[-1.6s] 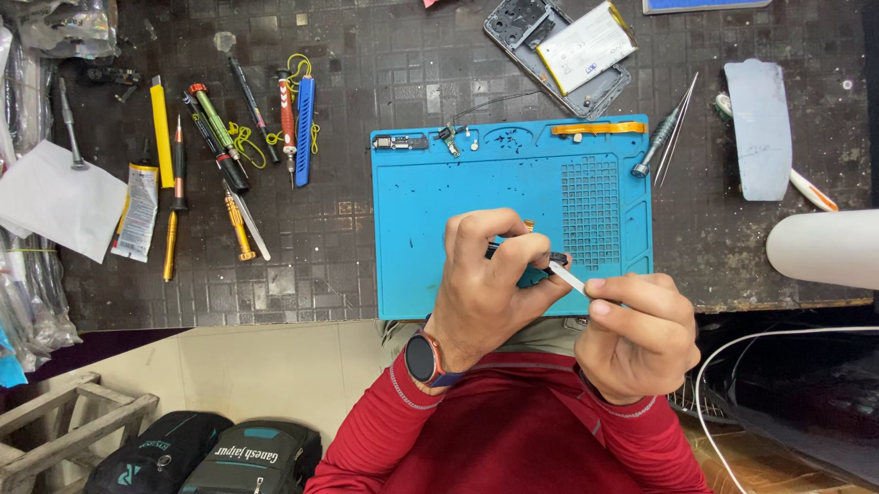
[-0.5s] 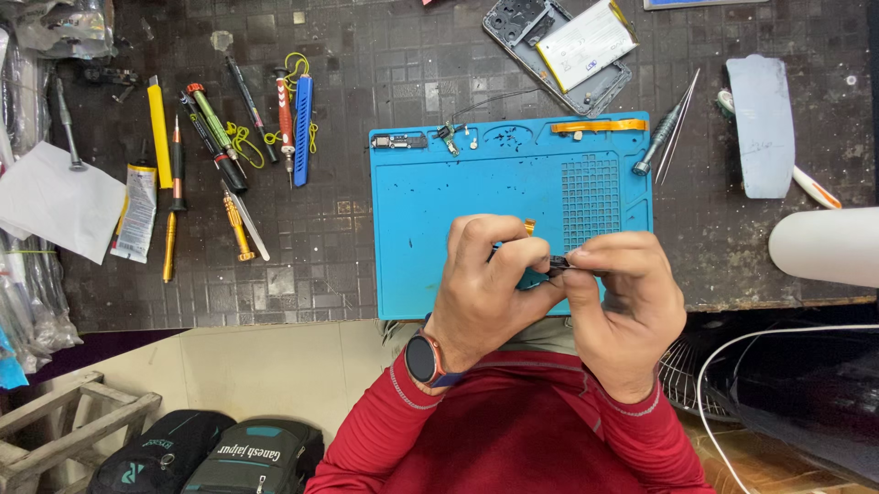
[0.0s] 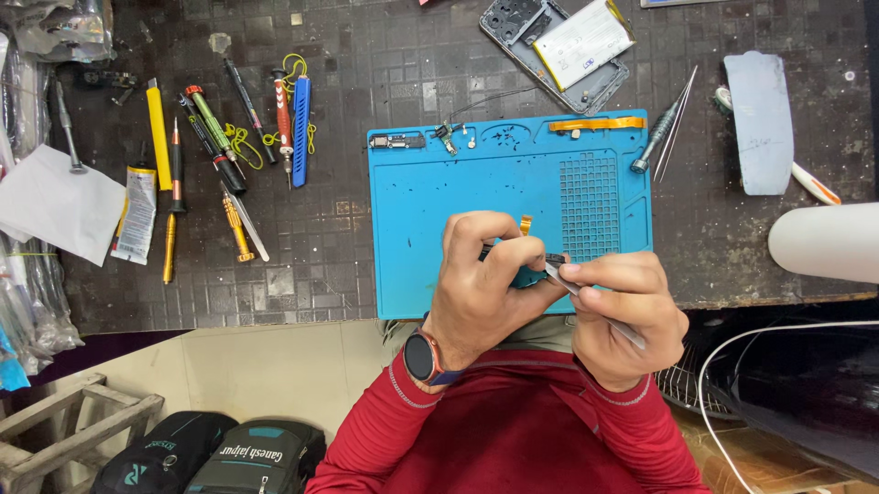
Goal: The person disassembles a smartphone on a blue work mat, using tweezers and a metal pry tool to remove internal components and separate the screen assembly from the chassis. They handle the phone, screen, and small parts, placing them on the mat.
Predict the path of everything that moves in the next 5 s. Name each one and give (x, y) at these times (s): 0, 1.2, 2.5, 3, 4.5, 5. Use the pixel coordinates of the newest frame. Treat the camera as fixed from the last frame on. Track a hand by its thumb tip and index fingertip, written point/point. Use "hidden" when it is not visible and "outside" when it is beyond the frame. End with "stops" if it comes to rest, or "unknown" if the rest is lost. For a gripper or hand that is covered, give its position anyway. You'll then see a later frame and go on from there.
thin metal blade: (593, 305) (609, 263) (552, 278) (521, 288) (522, 308) (521, 317)
black phone chassis frame: (538, 259) (537, 258) (485, 262) (462, 266) (450, 270) (448, 268)
phone screen with orange flex cable: (529, 276) (520, 275) (480, 277) (457, 280) (447, 276) (443, 274)
left hand: (564, 266)/(537, 251) (559, 264)/(526, 250) (518, 274)/(468, 241) (489, 276)/(440, 245) (459, 277)/(418, 221) (450, 280)/(416, 207)
right hand: (565, 284)/(591, 287) (575, 261)/(586, 255) (519, 269)/(532, 269) (504, 280)/(512, 279) (498, 293)/(509, 293) (491, 298)/(503, 299)

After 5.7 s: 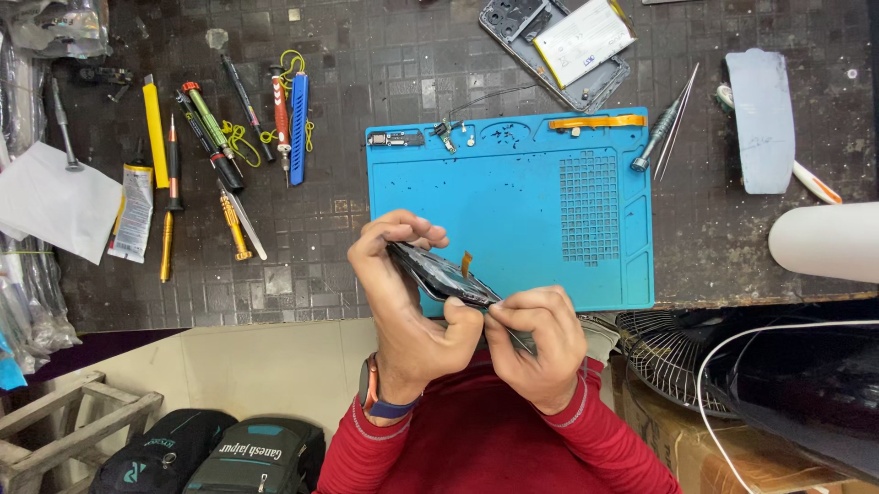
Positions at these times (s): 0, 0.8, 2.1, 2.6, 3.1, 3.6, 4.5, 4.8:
thin metal blade: (519, 340) (657, 203) (347, 187) (358, 188) stops
plastic card, pale blue with black printed side: (762, 121) (762, 121) (762, 121) (753, 113) (773, 149) (646, 299) (608, 417) (608, 411)
black phone chassis frame: (442, 272) (445, 258) (465, 287) (477, 275) (455, 259) (491, 272) (527, 277) (529, 271)
phone screen with orange flex cable: (434, 285) (437, 275) (453, 317) (463, 299) (447, 282) (483, 287) (523, 286) (524, 282)
left hand: (450, 294)/(404, 227) (442, 281)/(394, 223) (479, 310)/(445, 281) (488, 296)/(456, 269) (451, 280)/(392, 235) (515, 289)/(455, 256) (583, 306)/(502, 266) (568, 291)/(505, 252)
right hand: (488, 308)/(504, 313) (642, 199)/(683, 181) (385, 162)/(373, 136) (702, 171)/(765, 136) (802, 211)/(818, 196) (684, 307)/(747, 286) (609, 355)/(672, 341) (604, 354)/(678, 345)

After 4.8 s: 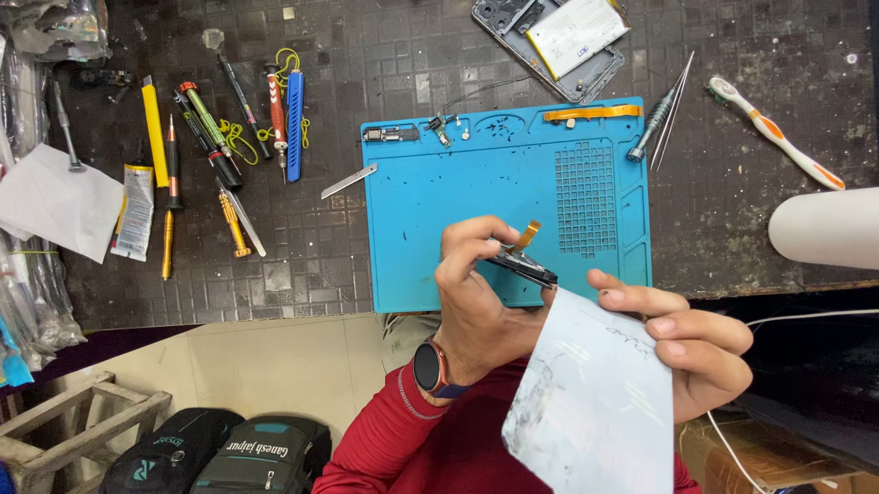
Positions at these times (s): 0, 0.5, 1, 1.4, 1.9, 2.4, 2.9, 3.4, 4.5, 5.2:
plastic card, pale blue with black printed side: (593, 401) (548, 399) (528, 381) (570, 386) (538, 376) (542, 330) (552, 347) (553, 344) (695, 275) (677, 286)
black phone chassis frame: (521, 262) (523, 267) (534, 279) (534, 277) (525, 272) (527, 261) (527, 259) (532, 257) (528, 241) (518, 240)
phone screen with orange flex cable: (516, 273) (518, 277) (529, 284) (531, 280) (522, 274) (526, 263) (527, 262) (532, 258) (528, 244) (518, 243)
left hand: (562, 283)/(494, 243) (568, 288)/(494, 252) (562, 304)/(507, 270) (570, 291)/(509, 259) (573, 291)/(514, 249) (585, 316)/(531, 216) (580, 300)/(573, 258) (596, 309)/(588, 244) (483, 245)/(488, 226) (481, 247)/(489, 227)
right hand: (597, 345)/(672, 335) (566, 343)/(624, 334) (558, 327)/(598, 310) (563, 331)/(591, 305) (554, 317)/(579, 306) (544, 299)/(577, 290) (548, 297)/(580, 286) (560, 291)/(593, 287) (598, 250)/(606, 246) (596, 247)/(605, 242)

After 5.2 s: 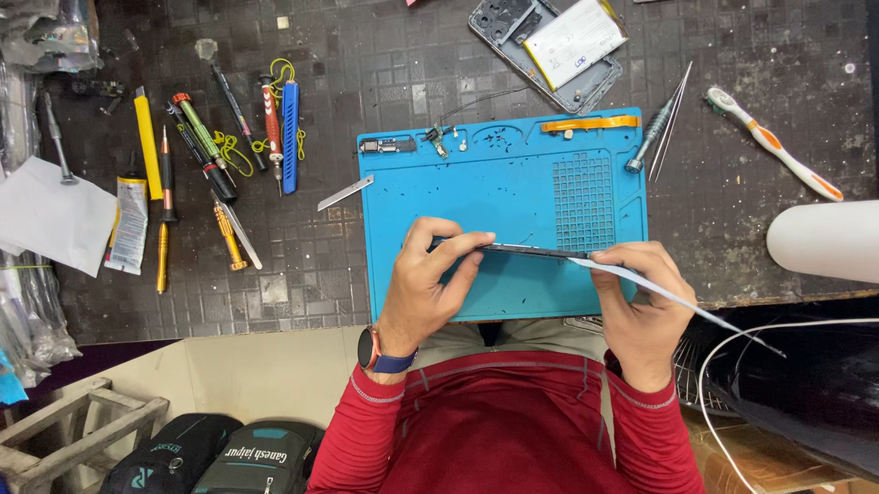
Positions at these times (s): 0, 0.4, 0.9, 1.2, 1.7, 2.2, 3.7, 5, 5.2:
plastic card, pale blue with black printed side: (676, 298) (669, 292) (657, 288) (647, 284) (647, 268) (646, 265) (526, 282) (463, 265) (464, 265)
black phone chassis frame: (516, 250) (516, 248) (515, 247) (514, 246) (514, 243) (513, 241) (488, 245) (455, 229) (456, 230)
phone screen with orange flex cable: (516, 252) (516, 250) (515, 250) (514, 249) (514, 245) (513, 244) (486, 249) (451, 234) (452, 233)
left hand: (479, 256)/(487, 237) (469, 259)/(491, 237) (465, 259)/(491, 237) (465, 260)/(491, 235) (460, 268)/(490, 232) (459, 269)/(488, 230) (464, 263)/(489, 225) (461, 255)/(440, 184) (463, 254)/(444, 189)
right hand: (594, 256)/(603, 252) (589, 257)/(600, 252) (578, 258)/(592, 252) (572, 258)/(585, 249) (568, 252)/(582, 247) (564, 249)/(579, 244) (499, 282)/(510, 249) (473, 252)/(479, 229) (470, 251)/(478, 230)

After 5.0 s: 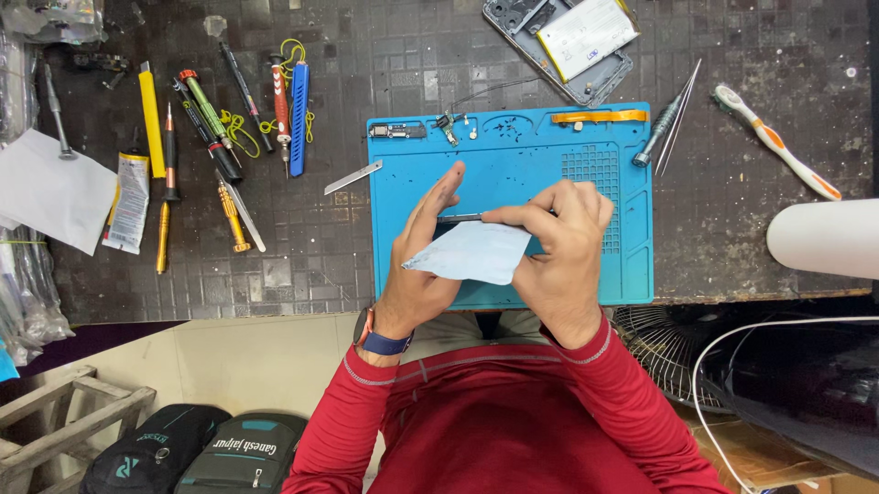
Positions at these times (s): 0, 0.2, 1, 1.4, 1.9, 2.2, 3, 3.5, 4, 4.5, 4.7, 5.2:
plastic card, pale blue with black printed side: (471, 252) (472, 253) (438, 282) (440, 288) (476, 241) (533, 228) (563, 200) (549, 218) (487, 260) (505, 264) (512, 269) (500, 276)
black phone chassis frame: (464, 217) (465, 217) (439, 222) (447, 217) (469, 214) (497, 209) (501, 211) (510, 233) (513, 256) (517, 249) stops
phone screen with orange flex cable: (460, 221) (461, 220) (439, 225) (444, 223) (463, 218) (490, 213) (501, 218) (513, 250) (503, 278) (497, 275) (500, 272) (497, 283)
left hand: (468, 244)/(452, 170) (471, 242)/(456, 175) (477, 245)/(452, 188) (480, 251)/(455, 196) (472, 235)/(459, 196) (459, 228)/(457, 195) (457, 224)/(453, 209) (501, 275)/(462, 212) (547, 287)/(485, 226) (539, 280)/(475, 230) (539, 282)/(469, 234) (546, 287)/(482, 216)
right hand: (481, 240)/(489, 217) (479, 240)/(488, 218) (452, 239)/(453, 221) (455, 241)/(461, 223) (494, 231)/(504, 212) (569, 221)/(565, 204) (588, 220)/(595, 209) (600, 262)/(614, 253) (552, 295)/(565, 288) (573, 301)/(582, 298) stops

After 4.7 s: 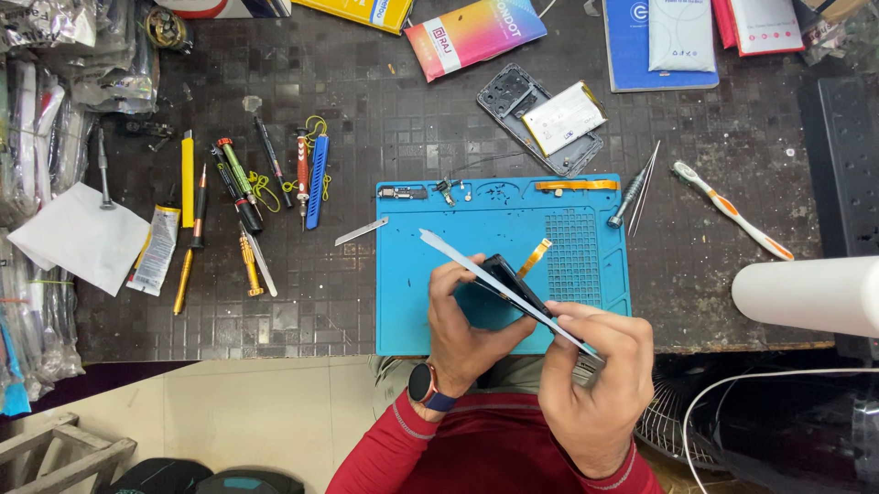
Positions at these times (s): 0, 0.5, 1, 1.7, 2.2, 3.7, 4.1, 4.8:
plastic card, pale blue with black printed side: (508, 292) (498, 301) (662, 233) (642, 227) stops
black phone chassis frame: (512, 283) (516, 284) (521, 285) (515, 275) (573, 271) (508, 256) (513, 258) (501, 252)
phone screen with orange flex cable: (497, 303) (495, 314) (498, 321) (491, 316) (592, 307) (573, 266) (575, 266) (561, 258)
left hand: (532, 314)/(470, 268) (538, 318)/(481, 254) (534, 320)/(475, 299) (527, 315)/(474, 297) (500, 345)/(530, 330) (479, 269)/(487, 257) (481, 270)/(491, 259) (477, 269)/(474, 257)
right hand: (565, 325)/(571, 318) (562, 325)/(571, 319) (669, 290)/(684, 284) (519, 323)/(554, 278) (521, 320)/(531, 284) (580, 279)/(561, 258) (585, 280)/(566, 258) (533, 300)/(602, 234)

